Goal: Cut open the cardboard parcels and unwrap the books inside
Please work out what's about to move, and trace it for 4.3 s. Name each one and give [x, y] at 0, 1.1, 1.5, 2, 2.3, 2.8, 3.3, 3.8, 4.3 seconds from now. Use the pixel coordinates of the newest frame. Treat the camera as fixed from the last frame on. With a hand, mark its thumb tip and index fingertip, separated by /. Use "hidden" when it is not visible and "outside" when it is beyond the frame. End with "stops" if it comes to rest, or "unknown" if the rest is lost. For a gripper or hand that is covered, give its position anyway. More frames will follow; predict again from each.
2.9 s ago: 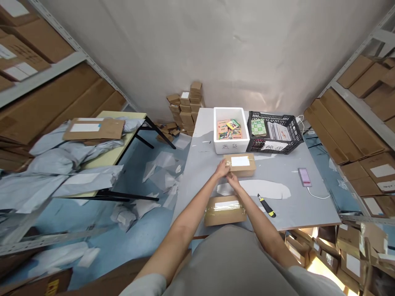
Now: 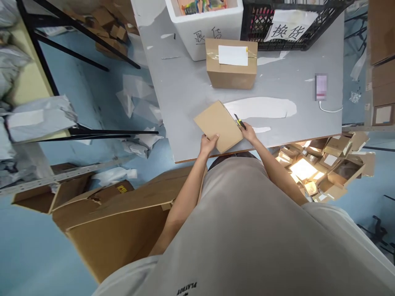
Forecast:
small taped cardboard parcel with narrow label: [219, 127] [227, 135] [227, 137] [226, 137] [226, 135] [228, 136] [230, 136] [234, 129] [241, 121]
black and yellow utility knife: [240, 123] [237, 134] [224, 133] [216, 132] [227, 132] [259, 136] [261, 134] [260, 126] [269, 119]
left hand: [221, 132]/[214, 130] [215, 123]/[214, 109] [212, 135]/[213, 117] [212, 135]/[215, 116] [212, 135]/[214, 116] [212, 135]/[214, 117] [227, 133]/[227, 121] [221, 129]/[217, 117] [228, 134]/[218, 119]
right hand: [239, 125]/[238, 126] [243, 137]/[237, 131] [231, 138]/[226, 131] [222, 136]/[217, 129] [233, 138]/[230, 132] [269, 142]/[263, 138] [250, 132]/[254, 135] [253, 124]/[254, 128] [256, 118]/[262, 122]

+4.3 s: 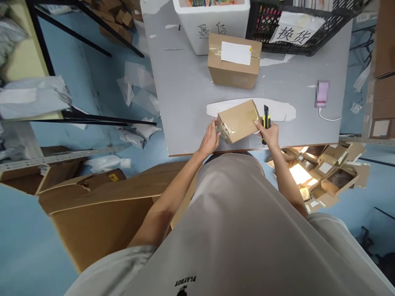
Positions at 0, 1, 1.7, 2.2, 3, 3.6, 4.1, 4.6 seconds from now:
small taped cardboard parcel with narrow label: [238, 121] [234, 125] [233, 127] [235, 128] [232, 127] [230, 128] stops
black and yellow utility knife: [266, 122] [223, 140] [222, 144] [228, 152] [258, 125] [255, 133] [250, 132] [250, 140]
left hand: [224, 133]/[216, 117] [217, 122]/[216, 119] [218, 123]/[217, 121] [216, 123]/[217, 120] [213, 131]/[215, 119] [244, 131]/[247, 125] stops
right hand: [253, 119]/[259, 125] [225, 145]/[221, 137] [227, 154]/[227, 148] [232, 161]/[233, 157] [252, 129]/[255, 125] [255, 135]/[252, 125] [251, 139]/[252, 128] [252, 148]/[254, 139]

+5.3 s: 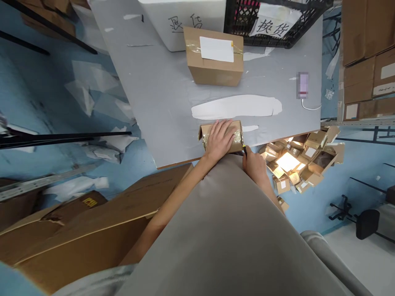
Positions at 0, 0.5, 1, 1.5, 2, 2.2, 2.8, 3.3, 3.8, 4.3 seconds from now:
small taped cardboard parcel with narrow label: [221, 136] [205, 138] [210, 132] [217, 134] [215, 137] [216, 138] [218, 136] [214, 134] [209, 137] [226, 129]
black and yellow utility knife: [245, 150] [248, 137] [245, 132] [216, 133] [210, 141] [209, 141] [246, 132] [267, 124] [242, 131] [246, 117]
left hand: [235, 135]/[238, 129] [200, 139]/[202, 126] [192, 141]/[183, 126] [203, 143]/[199, 127] [204, 151]/[202, 134] [204, 151]/[202, 133] [204, 147]/[200, 130] [199, 144]/[192, 127] [187, 146]/[175, 132] [206, 131]/[206, 121]
right hand: [245, 155]/[246, 149] [242, 133]/[243, 137] [234, 130]/[238, 131] [215, 135]/[216, 131] [210, 144]/[212, 139] [209, 144]/[211, 139] [248, 134]/[247, 132] [259, 128]/[264, 132] [232, 127]/[238, 133] [240, 121]/[245, 123]

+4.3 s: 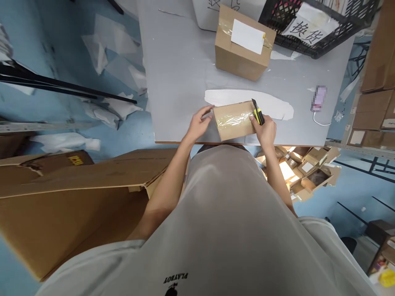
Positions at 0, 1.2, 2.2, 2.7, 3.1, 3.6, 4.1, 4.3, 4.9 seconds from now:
black and yellow utility knife: [258, 113] hidden [223, 136] [223, 137] [222, 138] [222, 141] [266, 126] [262, 126] [261, 129]
left hand: [215, 117]/[217, 108] [218, 114]/[220, 108] [221, 113]/[221, 110] [220, 113]/[221, 110] [221, 115]/[221, 111] [220, 113]/[220, 110] [220, 128]/[218, 106] [217, 123]/[219, 105] [214, 115]/[216, 98]

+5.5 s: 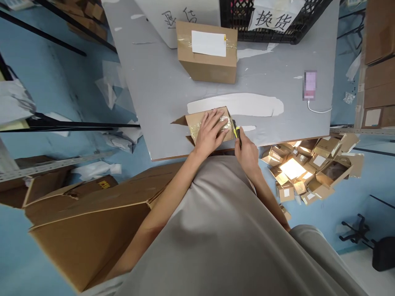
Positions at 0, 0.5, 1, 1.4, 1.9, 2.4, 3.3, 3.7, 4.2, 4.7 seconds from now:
black and yellow utility knife: [237, 132] [234, 132] [234, 134] [235, 133] [235, 136] [235, 136] [235, 137] [232, 148] [232, 134] [234, 135]
right hand: [238, 139]/[239, 127] [237, 140]/[238, 126] [240, 149]/[237, 132] [239, 142]/[241, 129] [241, 148]/[237, 130] unknown

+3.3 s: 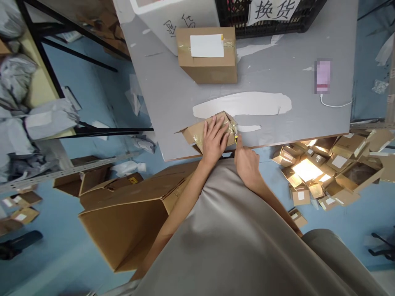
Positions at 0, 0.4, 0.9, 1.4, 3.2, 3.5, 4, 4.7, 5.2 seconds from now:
small taped cardboard parcel with narrow label: [211, 134] [208, 130] [205, 130] [208, 135] [203, 134] [219, 122] [204, 122] [205, 129] [207, 138]
black and yellow utility knife: [236, 137] [233, 149] [232, 135] [235, 135] [265, 132] stops
left hand: [228, 133]/[229, 124] [226, 134]/[229, 123] [224, 137]/[231, 126] [226, 137]/[232, 127] [190, 138]/[175, 125] [196, 128]/[187, 119] [187, 131]/[185, 126] [190, 128]/[189, 122] [203, 151]/[202, 133]
right hand: [240, 150]/[240, 135] [232, 143]/[231, 136] [229, 145]/[235, 131] [234, 146]/[238, 132] [228, 121]/[230, 127] [240, 111]/[247, 109] [219, 119]/[224, 109] [222, 117]/[225, 100] [218, 124]/[221, 97]

